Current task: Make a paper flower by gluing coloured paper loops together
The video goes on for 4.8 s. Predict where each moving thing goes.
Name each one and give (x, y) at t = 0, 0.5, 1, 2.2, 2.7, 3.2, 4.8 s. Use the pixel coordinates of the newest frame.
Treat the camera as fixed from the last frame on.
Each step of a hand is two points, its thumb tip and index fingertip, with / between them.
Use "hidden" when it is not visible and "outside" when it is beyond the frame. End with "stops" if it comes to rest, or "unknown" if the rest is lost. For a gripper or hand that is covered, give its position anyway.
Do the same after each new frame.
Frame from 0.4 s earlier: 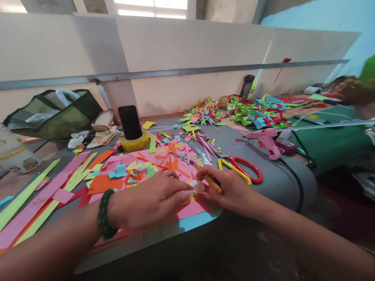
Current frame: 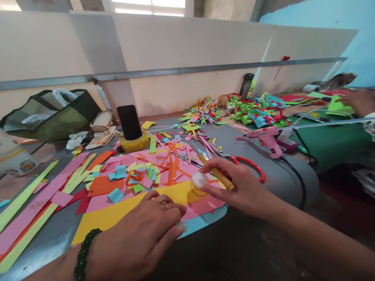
yellow paper strip: (126, 209) (124, 210) (136, 212) (144, 215) stops
white bottle cap: (200, 183) (188, 194) (186, 194) (185, 193) (188, 193) (184, 191) (182, 192)
yellow marker pen: (218, 174) (199, 186) (196, 184) (186, 180) (194, 165) (182, 166) (210, 198)
left hand: (184, 229)/(189, 228) (182, 231)/(183, 238) (184, 234)/(182, 241) (177, 238)/(185, 232) (183, 221)/(191, 211) (185, 225)/(183, 227) (188, 183)/(173, 199)
right hand: (202, 185)/(204, 174) (191, 201)/(187, 185) (195, 199)/(186, 185) (191, 197)/(180, 186) (193, 172)/(187, 171) (170, 163)/(174, 176) (189, 199)/(195, 212)

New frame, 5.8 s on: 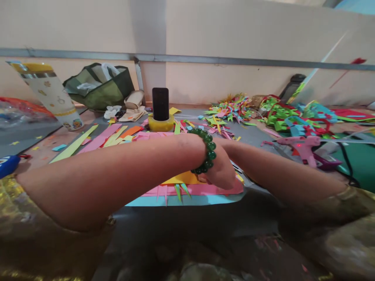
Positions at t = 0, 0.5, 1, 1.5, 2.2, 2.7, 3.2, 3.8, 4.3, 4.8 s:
yellow paper strip: (180, 179) (180, 179) (180, 179) (180, 179) (180, 179) (189, 177) (190, 179) (189, 145) (252, 110) (186, 116)
yellow marker pen: hidden hidden (227, 140) (235, 155) (221, 153) (250, 147) stops

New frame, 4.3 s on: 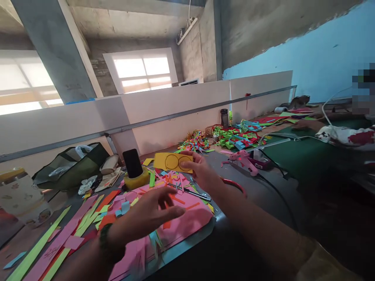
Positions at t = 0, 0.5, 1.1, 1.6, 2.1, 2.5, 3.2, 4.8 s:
yellow paper strip: (170, 162) (141, 173) (131, 171) (135, 172) (132, 170) (126, 173) (142, 176) (134, 178)
small black thread snips: hidden hidden hidden hidden hidden (162, 150) (163, 162) (189, 171)
left hand: (182, 204)/(178, 198) (140, 171)/(138, 167) (132, 170)/(127, 166) (138, 171)/(135, 167) (138, 169)/(134, 166) (137, 168)/(128, 161) (154, 176)/(153, 167) (147, 173)/(147, 172)
right hand: (181, 165)/(182, 154) (196, 185)/(195, 185) (220, 186)/(211, 184) (197, 166)/(197, 162) (197, 158)/(197, 155) (157, 158)/(161, 164) (164, 174)/(160, 164) unknown

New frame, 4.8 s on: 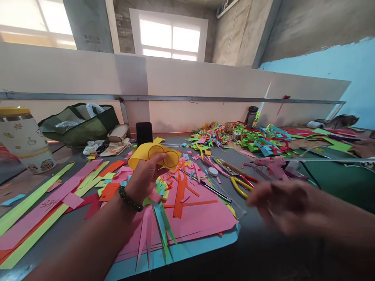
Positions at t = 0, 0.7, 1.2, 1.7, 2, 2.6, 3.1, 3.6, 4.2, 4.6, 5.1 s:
small black thread snips: (221, 165) (208, 159) (221, 163) (221, 151) (221, 141) (177, 150) (177, 154) stops
left hand: (167, 153)/(167, 152) (167, 153)/(165, 151) (167, 154)/(165, 150) (168, 155)/(166, 151) (167, 152)/(163, 150) (164, 151)/(160, 149) (171, 153)/(164, 151) (170, 154)/(167, 152) (175, 154)/(173, 151) stops

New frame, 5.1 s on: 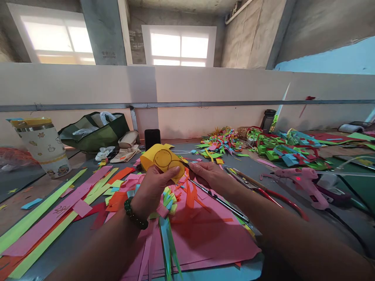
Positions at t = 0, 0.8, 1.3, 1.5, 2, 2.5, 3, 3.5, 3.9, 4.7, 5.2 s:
yellow paper strip: (161, 159) (165, 160) (169, 163) (172, 164) (177, 163) (178, 165) (182, 160) (184, 162) (182, 162) (181, 162) (179, 164)
small black thread snips: (186, 164) (187, 168) (187, 172) (186, 175) (188, 175) (185, 177) (188, 169) (187, 169) (187, 170) (187, 170) (191, 166)
left hand: (185, 165)/(184, 161) (188, 173)/(189, 166) (189, 180)/(192, 172) (186, 184)/(191, 175) (190, 178)/(189, 177) (188, 185)/(192, 182) (188, 170)/(190, 169) (190, 173)/(192, 172) (191, 173)/(192, 173) (191, 174)/(191, 171) (185, 174)/(187, 168)
right hand: (188, 161)/(192, 180) (187, 164)/(192, 183) (187, 169)/(194, 187) (186, 171)/(194, 190) (187, 170)/(193, 188) (184, 176)/(193, 192) (187, 167)/(191, 183) (187, 167)/(191, 184) (187, 167)/(191, 183) (187, 166)/(191, 184) (194, 163)/(196, 175)

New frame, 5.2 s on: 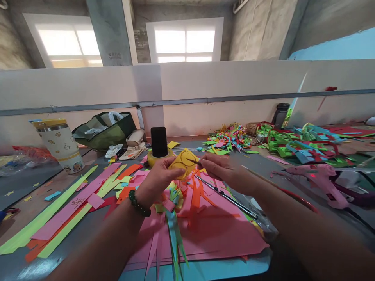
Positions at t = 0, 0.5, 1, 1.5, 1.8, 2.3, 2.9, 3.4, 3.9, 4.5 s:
yellow paper strip: (185, 161) (186, 158) (187, 160) (186, 159) (186, 158) (185, 161) (184, 166) (187, 166) stops
left hand: (191, 171)/(193, 164) (194, 174)/(199, 165) (197, 177)/(201, 170) (195, 179)/(198, 177) (196, 178)/(200, 174) (198, 173)/(199, 169) (197, 176)/(200, 170) (197, 167)/(197, 166) (199, 168)/(199, 170) (196, 167)/(197, 171)
right hand: (200, 160)/(202, 171) (195, 166)/(200, 176) (194, 166)/(201, 179) (193, 166)/(198, 178) (193, 166)/(198, 178) (193, 165)/(197, 177) (192, 167)/(200, 179) (194, 162)/(197, 176) (194, 161)/(199, 175) (195, 162)/(200, 176)

